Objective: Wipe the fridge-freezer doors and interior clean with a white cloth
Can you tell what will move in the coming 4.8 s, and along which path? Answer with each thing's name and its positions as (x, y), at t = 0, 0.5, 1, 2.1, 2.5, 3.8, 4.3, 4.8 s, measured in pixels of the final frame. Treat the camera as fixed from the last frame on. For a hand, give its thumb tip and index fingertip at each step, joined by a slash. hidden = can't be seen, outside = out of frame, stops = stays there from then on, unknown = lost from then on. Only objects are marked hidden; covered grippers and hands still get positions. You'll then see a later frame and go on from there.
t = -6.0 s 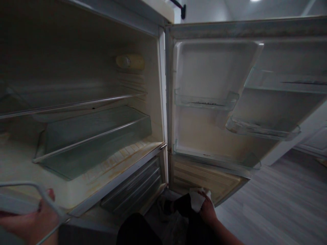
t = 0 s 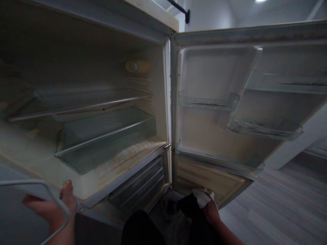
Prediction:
white cloth: (202, 198) (199, 195) (194, 191) (214, 166) hidden (204, 87) (192, 99) (196, 81)
fridge door with clear shelves: (240, 105) (240, 105) (240, 105) (240, 105) (238, 107) (233, 106) stops

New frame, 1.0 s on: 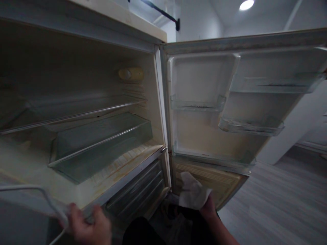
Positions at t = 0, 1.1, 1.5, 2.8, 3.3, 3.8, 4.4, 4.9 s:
white cloth: (193, 192) (208, 165) hidden (194, 90) (184, 102) (187, 85) (186, 83) (194, 81)
right hand: (205, 190)/(193, 190) (237, 166)/(208, 158) unknown

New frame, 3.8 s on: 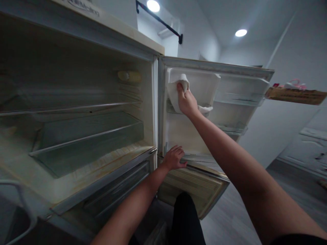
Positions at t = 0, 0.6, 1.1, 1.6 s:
white cloth: (178, 93) (177, 91) (185, 90) (179, 92)
left hand: (186, 163)/(185, 155) (183, 164)/(183, 157) (180, 167)/(180, 160) (182, 166)/(180, 159)
right hand: (170, 92)/(174, 91) (176, 101)/(173, 89) (183, 106)/(176, 93) (174, 94)/(174, 102)

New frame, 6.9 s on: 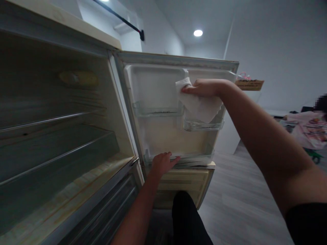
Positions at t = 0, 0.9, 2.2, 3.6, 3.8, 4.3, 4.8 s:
white cloth: (199, 103) (213, 101) (208, 96) hidden hidden hidden (188, 119)
left hand: (179, 157)/(171, 158) (178, 159)/(170, 158) (175, 165)/(169, 162) stops
right hand: (180, 90)/(189, 97) (198, 83)/(206, 94) (193, 118)/(180, 115) unknown

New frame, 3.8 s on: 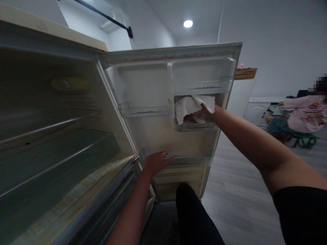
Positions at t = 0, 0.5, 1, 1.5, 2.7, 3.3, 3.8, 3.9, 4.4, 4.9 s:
white cloth: hidden hidden (181, 114) (197, 114) (214, 119) (188, 125) (148, 135) (147, 132) (155, 138) (190, 138)
left hand: (173, 158)/(168, 156) (174, 158)/(168, 156) (174, 159)/(168, 156) (174, 158)/(167, 156) (178, 149)/(168, 152) (177, 151)/(168, 150) (174, 155)/(167, 154) stops

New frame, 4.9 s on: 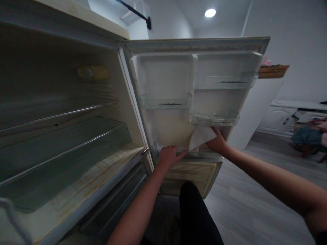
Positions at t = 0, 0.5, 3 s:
white cloth: (201, 137) (159, 142) (146, 152)
left hand: (185, 154)/(177, 153) (181, 157)/(176, 155) (150, 188)/(146, 181)
right hand: (204, 140)/(198, 135) (169, 145)/(161, 145) (148, 157)/(149, 147)

